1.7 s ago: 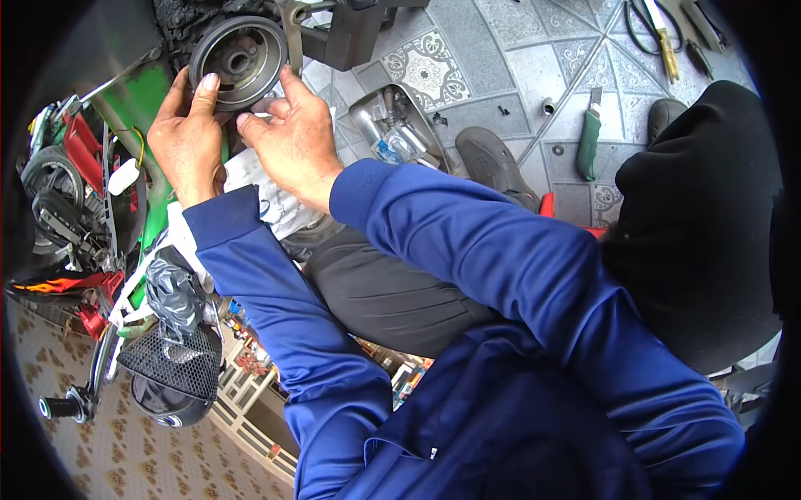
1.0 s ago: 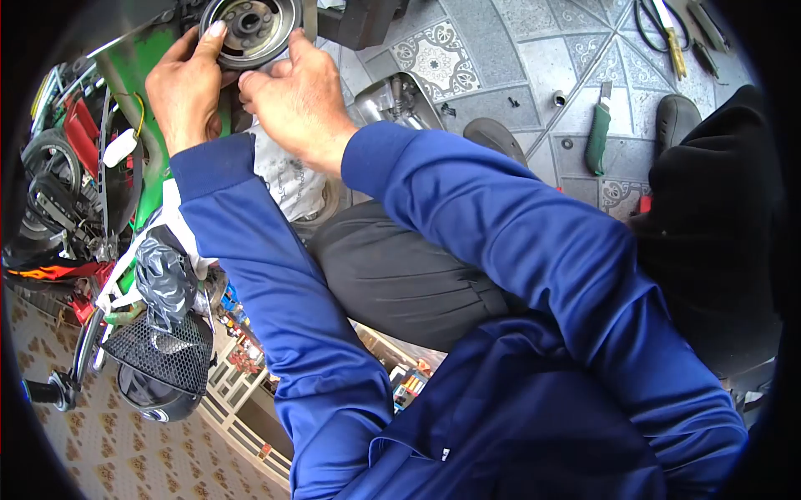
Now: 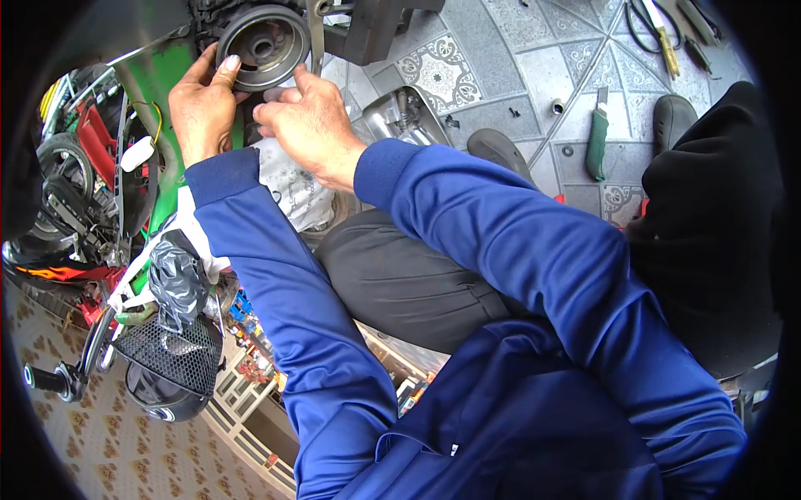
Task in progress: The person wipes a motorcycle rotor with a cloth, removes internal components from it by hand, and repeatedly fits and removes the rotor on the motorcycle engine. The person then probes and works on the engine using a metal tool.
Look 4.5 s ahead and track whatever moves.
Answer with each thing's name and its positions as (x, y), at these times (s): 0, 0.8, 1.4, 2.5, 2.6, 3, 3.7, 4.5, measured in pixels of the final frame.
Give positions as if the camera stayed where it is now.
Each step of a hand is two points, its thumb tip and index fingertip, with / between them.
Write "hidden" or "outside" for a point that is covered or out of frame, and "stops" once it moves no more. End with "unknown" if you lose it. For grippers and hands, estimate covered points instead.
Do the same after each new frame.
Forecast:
round metal flywheel rotor: (263, 47) (262, 46) (262, 46) (266, 45) (265, 45) (250, 50) (247, 58) (239, 65)
left hand: (237, 55)/(222, 45) (237, 57)/(216, 49) (240, 56)/(223, 50) (244, 58)/(227, 58) (244, 57)/(225, 56) (250, 70)/(229, 59) (62, 188)/(65, 191) (110, 113)/(96, 124)
right hand: (256, 111)/(285, 71) (258, 99)/(278, 91) (296, 57)/(315, 51) (292, 69)/(334, 29) (290, 76)/(323, 47) (243, 9)/(229, 43) (233, 16)/(241, 55) (223, 25)/(235, 64)

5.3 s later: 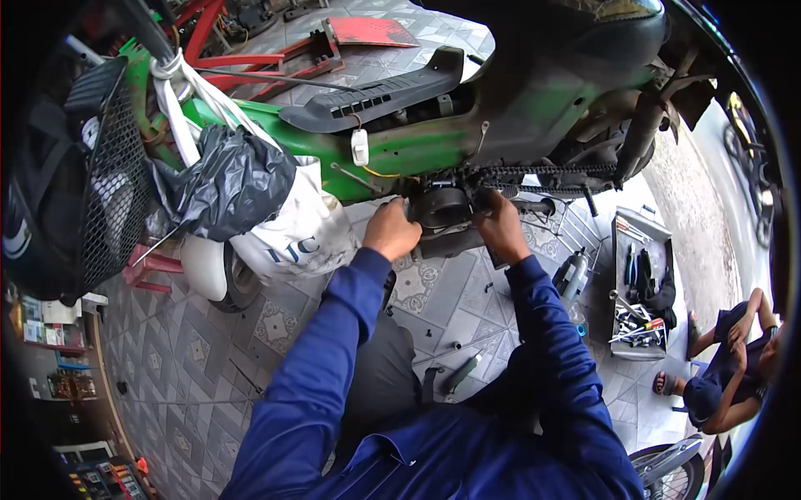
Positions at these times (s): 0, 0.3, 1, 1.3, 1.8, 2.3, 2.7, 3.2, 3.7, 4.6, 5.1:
round metal flywheel rotor: (443, 207) (444, 206) (444, 204) (443, 204) (446, 252) (480, 275) (471, 252) (428, 268) (418, 242) (447, 232) (456, 215)
left hand: (415, 223)/(398, 201) (425, 216)/(414, 206) (427, 212)/(416, 206) (425, 213)/(417, 210) (420, 244)/(428, 230) (452, 258)/(452, 255) (456, 263)/(445, 232) (422, 264)/(419, 236) (399, 239)/(395, 211) (447, 229)/(452, 205) (455, 201)/(457, 181)
right hand: (475, 209)/(484, 197) (459, 214)/(471, 199) (418, 250)/(420, 263) (412, 249)/(415, 264) (420, 277)/(416, 283) (508, 269)/(494, 262) (505, 256)/(495, 236) (441, 281)/(426, 281) (437, 272)/(434, 252) (439, 255)/(438, 249) (441, 240)/(452, 238)

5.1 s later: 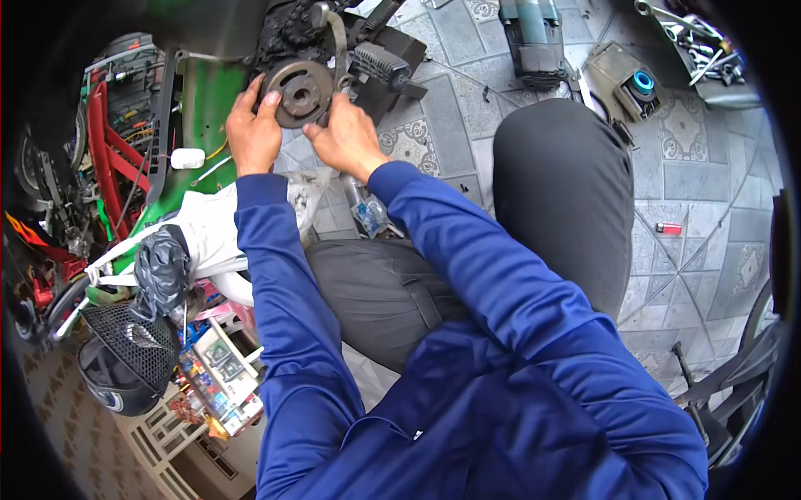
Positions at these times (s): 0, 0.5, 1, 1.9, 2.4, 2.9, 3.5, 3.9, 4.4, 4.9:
round metal flywheel rotor: (300, 94) (294, 98) (289, 93) (281, 94) (279, 91) (278, 92) (294, 86) stops
left hand: (275, 92)/(263, 76) (273, 98)/(260, 84) (276, 97)/(261, 83) (253, 108)/(290, 117) (260, 107)/(283, 109) (250, 110)/(275, 105) (257, 82)/(285, 86) (250, 102)/(299, 96) (251, 86)/(295, 86) (251, 85)/(301, 76)
right hand: (309, 130)/(334, 108) (302, 125)/(317, 64) (297, 126)/(319, 63) (285, 120)/(301, 63) (270, 122)/(293, 72) (272, 119)/(304, 69) (322, 143)/(337, 124) (332, 234)/(361, 227) (462, 241)/(473, 225) (481, 248)/(503, 242)

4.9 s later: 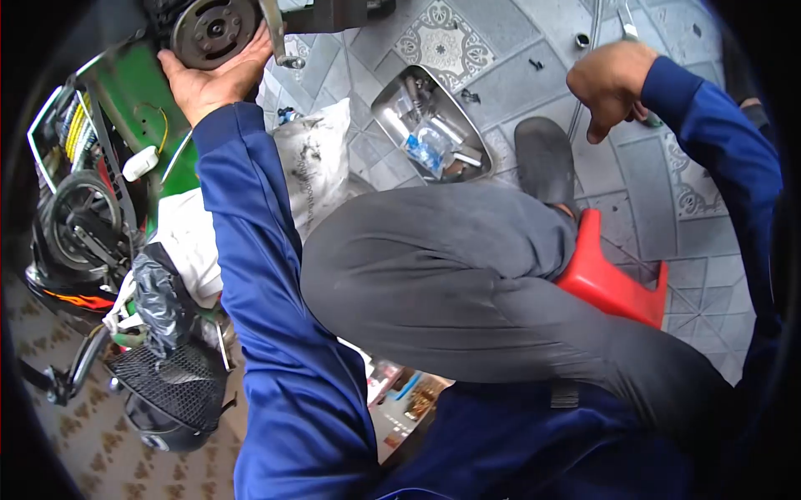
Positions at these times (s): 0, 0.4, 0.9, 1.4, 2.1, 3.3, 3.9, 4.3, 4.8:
round metal flywheel rotor: (215, 29) (214, 29) (218, 26) (210, 29) (199, 32) (210, 33) (208, 33) (199, 56) (207, 122)
left hand: (160, 53)/(229, 13) (154, 37)/(225, 31) (161, 18)/(203, 28) (160, 60)/(212, 14) (165, 43)/(197, 14) (161, 49)/(220, 16) (165, 53)/(212, 17) (159, 71)/(200, 46) (168, 137)/(193, 129)
right hand: (599, 139)/(630, 121) (605, 121)/(634, 105) (584, 140)/(596, 113) (226, 40)/(185, 16) (217, 26)/(161, 23) (237, 30)/outside (234, 27)/(193, 2) (242, 34)/(198, 15) (247, 77)/(223, 55)

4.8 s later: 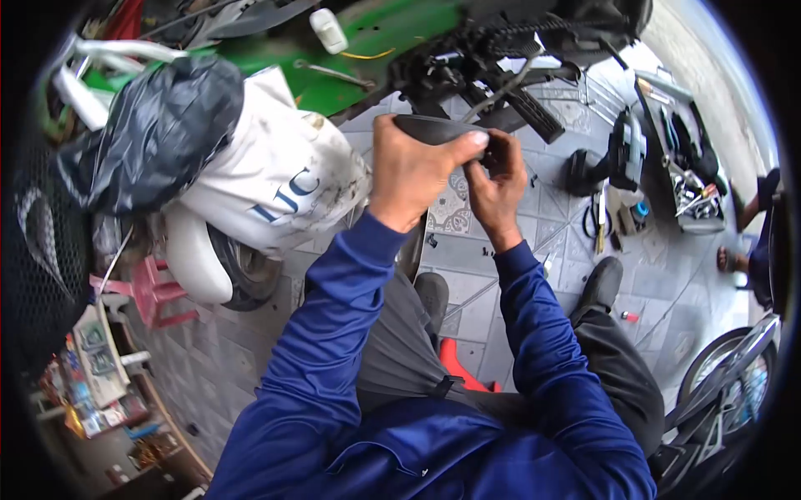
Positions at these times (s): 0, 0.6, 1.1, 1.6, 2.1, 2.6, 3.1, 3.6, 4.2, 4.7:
round metal flywheel rotor: (438, 135) (461, 113) (453, 145) (522, 167) (499, 151) (549, 191) (547, 197) (505, 196) (496, 177) (467, 151)
left hand: (476, 138)/(454, 138) (453, 87)/(470, 110) (474, 142)/(460, 131) (523, 163)/(494, 151) (467, 119)/(483, 136) (522, 144)/(557, 160) (526, 171)/(500, 191) (460, 165)/(483, 205) (466, 123)/(482, 174) (486, 121)/(466, 124)
right hand: (471, 154)/(484, 134) (486, 137)/(505, 97) (454, 172)/(488, 155) (523, 190)/(551, 162) (502, 177)/(533, 141) (569, 179)/(557, 175) (594, 184)/(540, 184) (556, 175)/(511, 178) (560, 174)/(521, 199) (499, 147)/(457, 160)

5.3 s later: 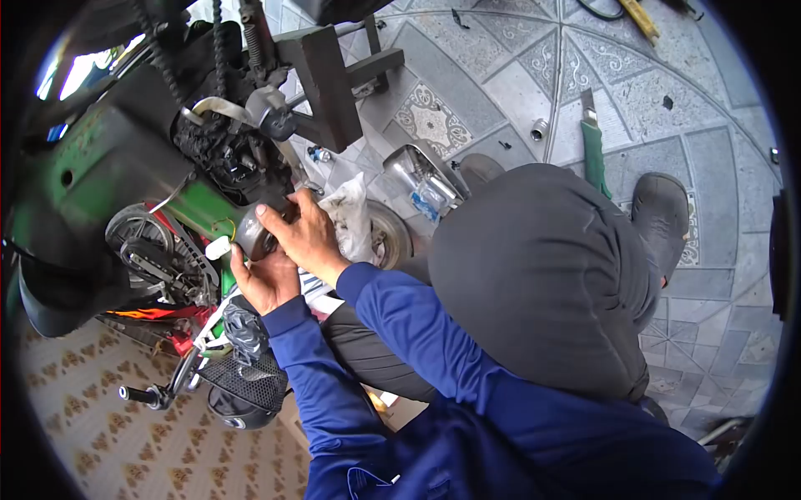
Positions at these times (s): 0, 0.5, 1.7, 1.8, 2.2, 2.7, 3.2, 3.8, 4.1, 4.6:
round metal flywheel rotor: (263, 230) (263, 233) (267, 329) (274, 330) (282, 337) (279, 321) (284, 316) (282, 331) (280, 334) (263, 334)
left hand: (231, 248)/(251, 216) (230, 237)/(246, 221) (252, 344)/(258, 320) (262, 340)/(266, 324) (273, 337)/(278, 319) (269, 328)/(275, 304) (262, 335)/(276, 301) (260, 330)/(259, 316) (256, 334)/(256, 319) (234, 336)/(243, 312)
right hand: (261, 213)/(286, 201) (265, 214)/(289, 216) (324, 238)/(319, 223) (304, 223)/(294, 209) (249, 173)/(253, 172) (256, 123)/(259, 125) (300, 247)/(305, 236) (431, 118)/(422, 112) (439, 117)/(431, 109) (352, 210)/(366, 202)

